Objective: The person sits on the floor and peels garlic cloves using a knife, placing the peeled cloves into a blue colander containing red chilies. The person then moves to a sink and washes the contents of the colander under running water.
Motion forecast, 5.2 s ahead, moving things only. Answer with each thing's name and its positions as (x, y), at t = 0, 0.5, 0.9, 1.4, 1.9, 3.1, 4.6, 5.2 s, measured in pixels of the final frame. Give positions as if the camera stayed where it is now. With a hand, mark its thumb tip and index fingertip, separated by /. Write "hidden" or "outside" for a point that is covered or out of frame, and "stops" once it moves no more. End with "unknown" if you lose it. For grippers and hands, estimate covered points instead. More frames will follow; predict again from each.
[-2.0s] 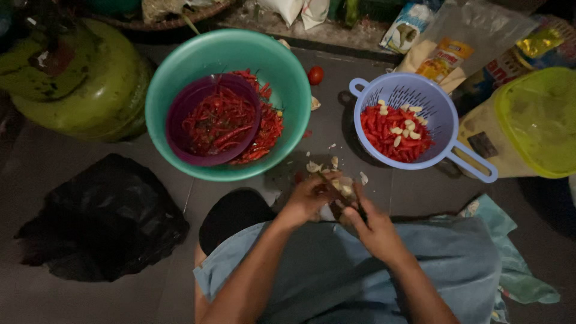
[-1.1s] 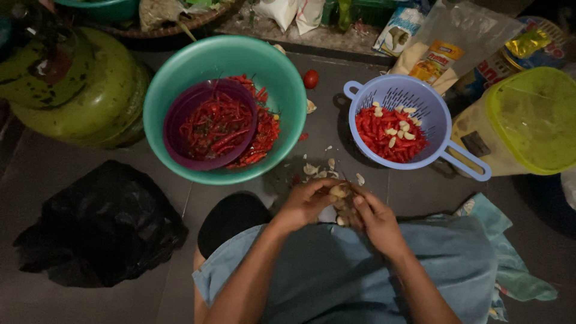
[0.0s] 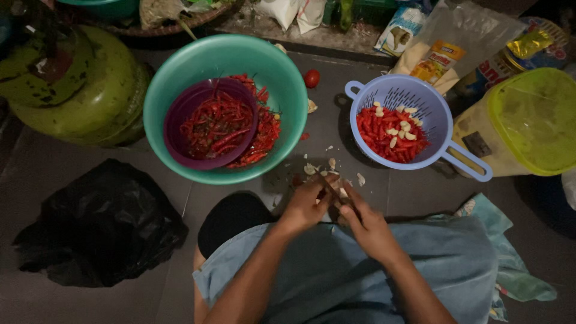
knife with wooden handle: (343, 203) (358, 207) (368, 216) (345, 204) (359, 209) (348, 203) (360, 202) (353, 202)
garlic clove: (325, 190) (333, 189) (322, 179) (323, 192) (340, 192) (327, 192) (333, 183) (339, 188)
left hand: (330, 192)/(337, 176) (337, 196)/(337, 182) (329, 187)/(329, 172) (328, 196)/(335, 177) (337, 198)/(342, 183) (335, 194)/(331, 183) (329, 186)/(333, 174) (342, 196)/(337, 184)
right hand: (343, 209)/(346, 184) (353, 200)/(353, 184) (366, 195)/(365, 184) (343, 213)/(352, 186) (357, 198)/(357, 184) (345, 210)/(348, 184) (349, 205)/(355, 200) (355, 196)/(349, 177)

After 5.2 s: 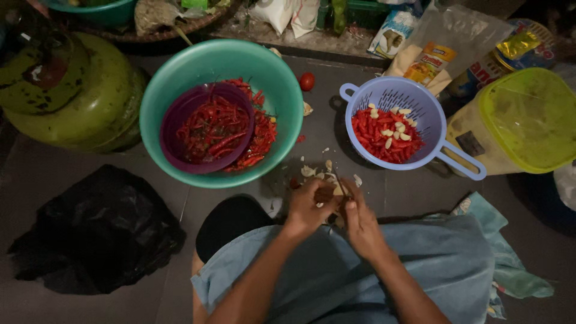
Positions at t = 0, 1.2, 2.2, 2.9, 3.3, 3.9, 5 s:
knife with wooden handle: (349, 202) (359, 206) (368, 211) (357, 208) (356, 211) (349, 212) (348, 207)
garlic clove: (336, 190) (341, 199) (345, 202) (346, 204) (342, 203) (337, 208) hidden
left hand: (339, 198)/(334, 185) (340, 203)/(339, 184) (350, 207)/(347, 180) (338, 200)/(336, 199) (346, 207)/(341, 200) (323, 188)/(324, 189) (326, 190)/(330, 196)
right hand: (352, 197)/(345, 178) (352, 193)/(347, 198) (354, 195)/(352, 195) (351, 193)/(345, 203) (349, 193)/(346, 204) (341, 198)/(338, 207) (342, 201)/(345, 185)

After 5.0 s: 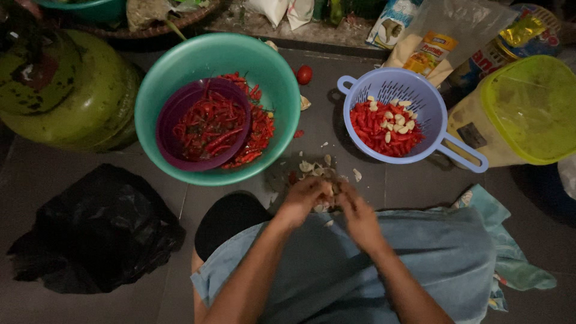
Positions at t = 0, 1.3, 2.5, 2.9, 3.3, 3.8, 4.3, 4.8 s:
knife with wooden handle: (347, 202) (336, 195) (343, 201) (356, 209) (363, 209) (348, 210) (357, 211) (357, 203)
left hand: (325, 185)/(328, 191) (320, 185)/(324, 182) (330, 195)/(327, 185) (331, 191)/(333, 182) (329, 191)/(328, 175) (329, 194)/(332, 181) (327, 197)/(330, 184) (326, 200)/(326, 188)
right hand: (340, 196)/(343, 180) (333, 202)/(334, 188) (343, 202)/(338, 187) (349, 198)/(342, 185) (360, 194)/(358, 178) (344, 206)/(340, 186) (355, 203)/(356, 184) (346, 203)/(349, 199)

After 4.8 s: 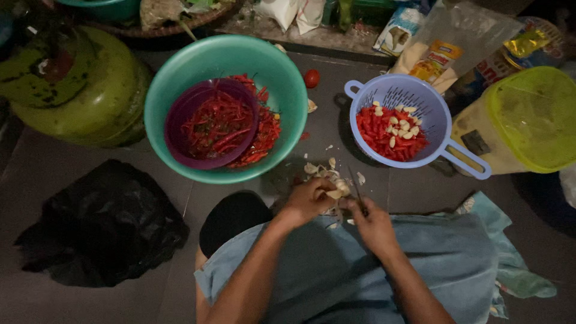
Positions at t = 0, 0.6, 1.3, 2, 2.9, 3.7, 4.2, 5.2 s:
knife with wooden handle: (362, 205) (338, 202) (338, 207) (342, 207) (337, 205) (367, 203) (367, 202) (359, 205)
garlic clove: (334, 193) (331, 187) (329, 190) (327, 189) (322, 197) (326, 190) (330, 184) (341, 199)
left hand: (331, 200)/(331, 190) (320, 180)/(331, 177) (321, 182)/(332, 183) (322, 182)/(330, 185) (321, 185)/(328, 188) (322, 183)/(329, 188) (329, 189)/(329, 181) (342, 203)/(340, 200)
right hand: (350, 204)/(353, 201) (338, 213)/(342, 184) (335, 216)/(335, 190) (336, 216)/(343, 186) (333, 215)/(337, 188) (356, 196)/(359, 188) (356, 198)/(352, 202) (348, 192)/(349, 197)

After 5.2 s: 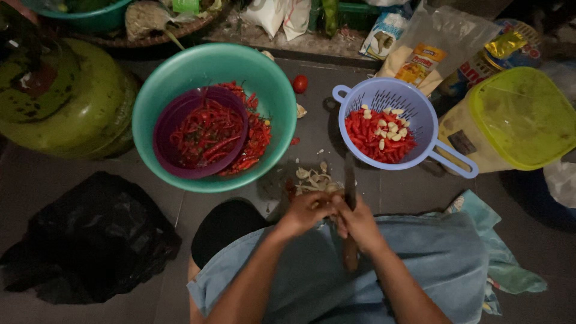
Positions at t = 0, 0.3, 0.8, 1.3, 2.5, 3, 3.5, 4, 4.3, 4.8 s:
knife with wooden handle: (350, 209) (406, 161) (326, 207) (325, 207) (325, 206) (352, 208) (340, 208) (338, 206) (348, 201) (350, 206)
garlic clove: (333, 203) (394, 146) hidden hidden hidden hidden hidden hidden hidden hidden
garlic clove: hidden hidden (312, 197) (311, 199) (311, 199) (319, 197) (325, 197) (326, 195) (324, 196) (316, 187)
left hand: (333, 207)/(332, 204) (319, 196)/(322, 184) (308, 183)/(319, 179) (307, 189)/(317, 179) (307, 190)/(314, 182) (315, 197)/(319, 189) (328, 204)/(322, 195) (323, 195)/(327, 191) (324, 196)/(326, 188) (308, 185)/(319, 181)
right hand: (339, 196)/(341, 201) (410, 136)/(402, 144) (323, 215)/(326, 185) (320, 213)/(320, 185) (321, 212)/(333, 183) (344, 191)/(346, 172) (336, 203)/(332, 188) (334, 203)/(333, 187) (344, 196)/(345, 181) (350, 199)/(351, 203)

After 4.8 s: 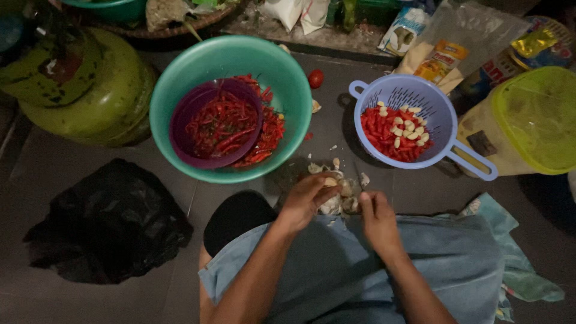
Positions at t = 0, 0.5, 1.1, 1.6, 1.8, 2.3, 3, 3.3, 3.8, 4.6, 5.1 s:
knife with wooden handle: (364, 202) (346, 204) (365, 208) (345, 202) (348, 200) (360, 201) (364, 202) (354, 196) (371, 180) (457, 133) (459, 141)
garlic clove: (329, 182) (327, 190) (330, 187) (328, 192) (331, 190) (332, 188) (332, 185) (343, 193) (364, 182) hidden hidden
left hand: (322, 180)/(333, 176) (323, 178)/(334, 184) (324, 179)/(333, 185) (323, 185)/(331, 190) (327, 182)/(333, 187) (324, 182)/(336, 181) (330, 192)/(331, 182) (342, 195)/(342, 187) (366, 177)/(365, 175) (405, 127)/(404, 125) (356, 149)/(356, 144)
right hand: (364, 195)/(364, 200) (338, 210)/(344, 183) (364, 196)/(364, 185) (340, 210)/(344, 183) (345, 204)/(347, 182) (356, 195)/(352, 180) (357, 206)/(357, 200) (356, 199)/(351, 185) (373, 179)/(371, 168) (453, 128)/(436, 130) (459, 132)/(439, 127)

